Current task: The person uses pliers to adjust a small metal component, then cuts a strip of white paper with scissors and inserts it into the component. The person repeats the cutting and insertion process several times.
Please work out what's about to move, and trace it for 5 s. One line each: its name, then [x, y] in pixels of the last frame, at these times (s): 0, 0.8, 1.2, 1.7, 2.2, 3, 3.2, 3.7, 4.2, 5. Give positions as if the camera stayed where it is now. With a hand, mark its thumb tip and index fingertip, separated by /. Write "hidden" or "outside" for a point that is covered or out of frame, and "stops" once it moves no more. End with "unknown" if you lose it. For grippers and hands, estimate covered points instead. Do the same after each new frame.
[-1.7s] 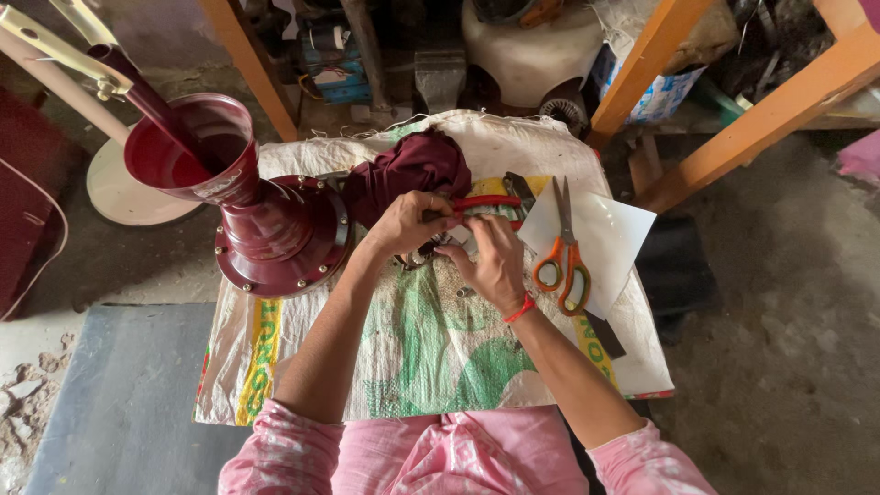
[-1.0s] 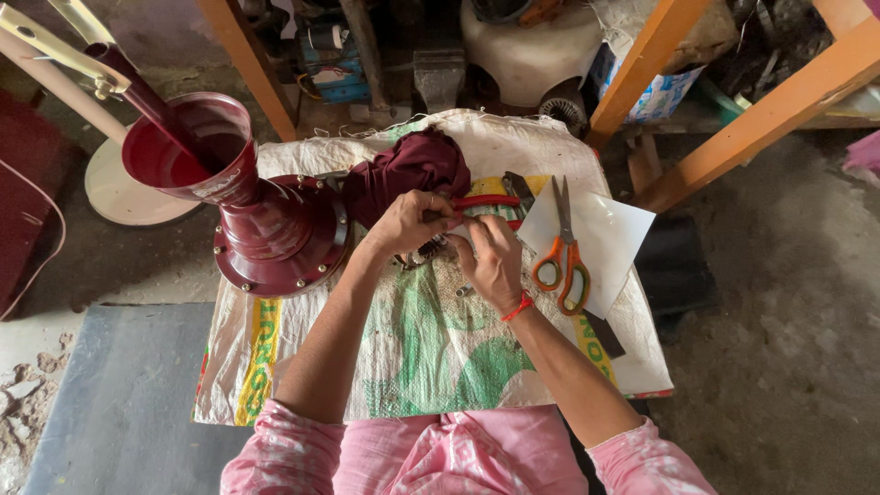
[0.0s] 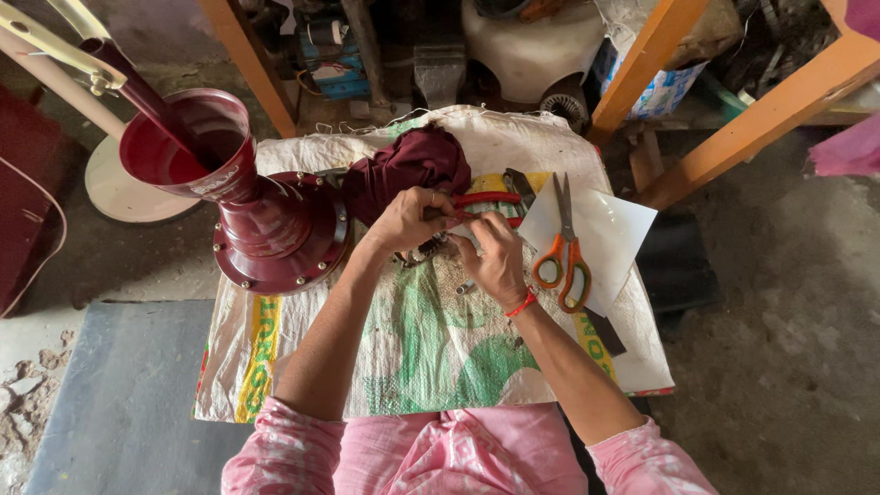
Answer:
left hand: [452, 224]/[453, 218] [450, 227]/[453, 218] [452, 225]/[452, 219] [453, 226]/[456, 216] [451, 230]/[454, 217] [453, 231]/[453, 220] [453, 230]/[452, 219] [445, 204]/[461, 195] [448, 206]/[461, 167] [445, 211]/[461, 181]
right hand: [454, 234]/[465, 229] [455, 235]/[461, 228] [453, 237]/[464, 225] [467, 227]/[459, 222] [459, 230]/[469, 222] [455, 231]/[466, 226] [459, 232]/[467, 230] [460, 237]/[463, 239] [458, 244]/[458, 248] [449, 245]/[457, 248]

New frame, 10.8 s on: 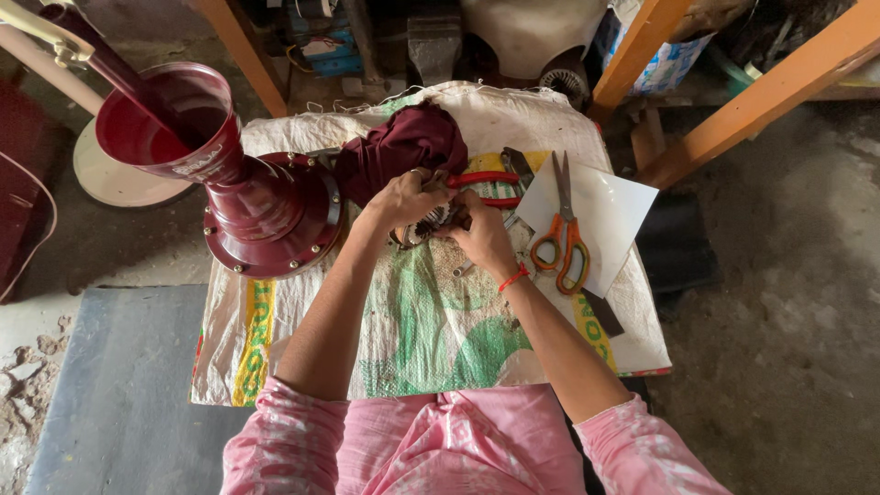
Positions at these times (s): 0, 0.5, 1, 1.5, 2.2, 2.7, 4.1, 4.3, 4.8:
left hand: [451, 193]/[429, 184] [456, 197]/[434, 185] [451, 195]/[429, 191] [449, 195]/[425, 204] [441, 192]/[419, 180] [449, 195]/[427, 188] stops
right hand: [436, 231]/[457, 208] [437, 231]/[456, 211] [439, 228]/[455, 211] [443, 226]/[455, 212] [472, 205]/[473, 200] [444, 239]/[444, 243] [437, 253]/[432, 243] stops

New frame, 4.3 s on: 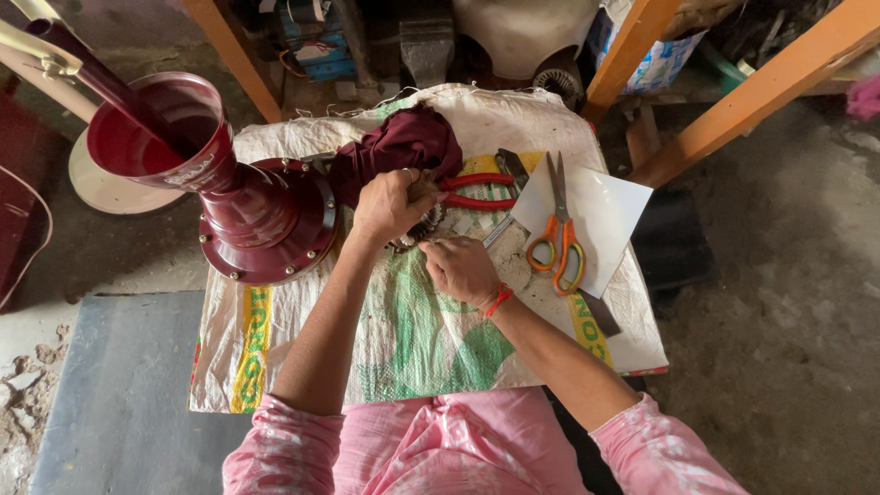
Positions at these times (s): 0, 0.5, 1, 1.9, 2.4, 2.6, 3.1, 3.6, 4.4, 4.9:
round slotted metal stator: [414, 223] [414, 223] [406, 221] [405, 217] [392, 200] [391, 195] [388, 187] [392, 183] [383, 179] [383, 179]
orange-handled scissors: [560, 224] [560, 224] [560, 224] [560, 224] [560, 224] [560, 224] [560, 224] [560, 224] [562, 212] [522, 206]
white paper sheet: [584, 221] [584, 221] [584, 221] [584, 221] [584, 221] [584, 221] [584, 221] [584, 221] [589, 211] [553, 198]
small white paper strip: hidden hidden hidden [438, 233] [439, 229] [438, 229] [446, 222] [445, 214] [433, 220] [433, 220]
left hand: [440, 198]/[416, 195] [439, 199]/[415, 195] [425, 192]/[401, 193] [427, 189]/[403, 189] [423, 188]/[395, 181] [418, 178]/[405, 163] [408, 148]/[402, 146] [395, 150]/[397, 146] [434, 219]/[433, 222] [435, 219]/[433, 225]
right hand: [429, 254]/[424, 246] [429, 255]/[422, 248] [480, 231]/[464, 212] [446, 236]/[453, 223] [444, 233]/[452, 227] [443, 232]/[452, 224] [448, 231]/[451, 227] [458, 222]/[454, 218] [520, 232]/[545, 204] [509, 219]/[513, 217]

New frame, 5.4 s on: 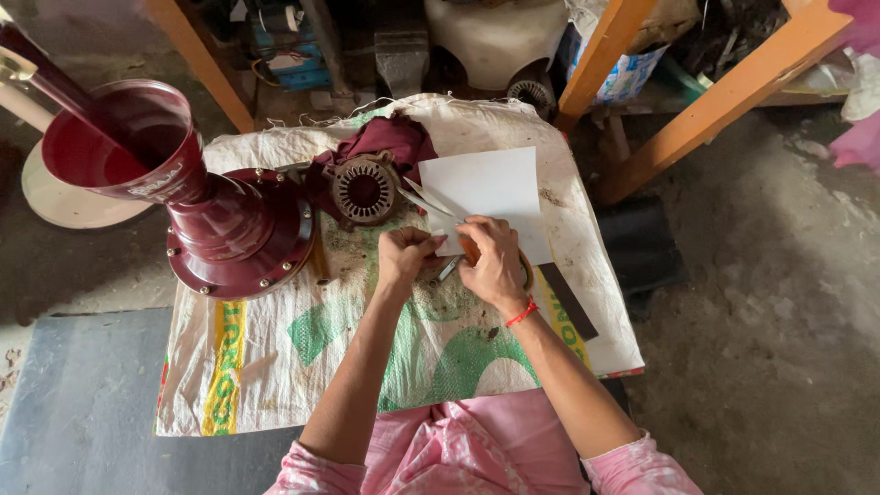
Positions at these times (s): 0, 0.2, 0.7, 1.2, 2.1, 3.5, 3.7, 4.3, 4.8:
orange-handled scissors: [465, 231] [467, 232] [491, 224] [502, 219] [498, 221] [517, 224] [497, 275] [487, 314] [474, 295]
white paper sheet: [484, 201] [490, 202] [491, 201] [477, 198] [476, 198] [475, 197] stops
right hand: [467, 259]/[462, 230] [469, 254]/[464, 229] [487, 243]/[491, 216] [488, 238]/[492, 221] [490, 232]/[495, 220] [524, 266]/[533, 242] [506, 319]/[511, 301] [509, 339]/[505, 348] [492, 320]/[485, 327]

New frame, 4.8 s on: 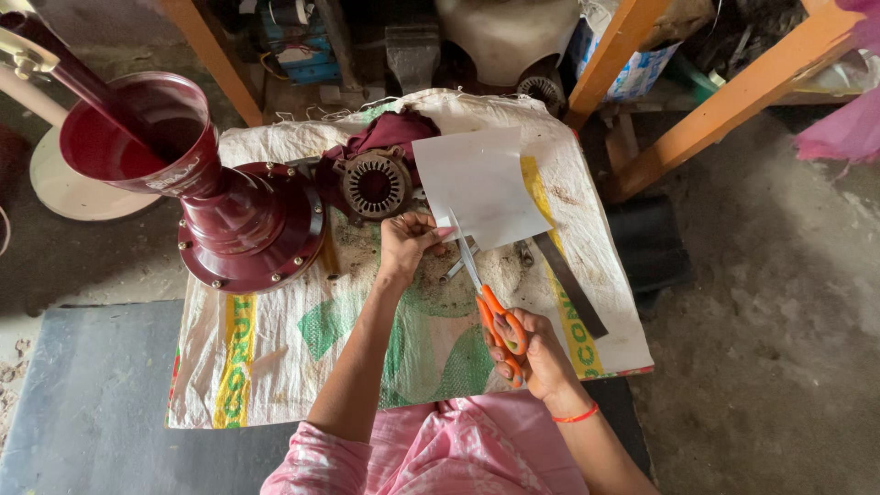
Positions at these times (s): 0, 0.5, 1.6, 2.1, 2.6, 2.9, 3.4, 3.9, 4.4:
orange-handled scissors: [483, 293] [475, 284] [470, 281] [469, 283] [468, 275] stops
right hand: [502, 318]/[494, 325] [500, 309]/[484, 311] [480, 312]/[477, 317] [478, 314]/[477, 321] [477, 307]/[474, 312] stops

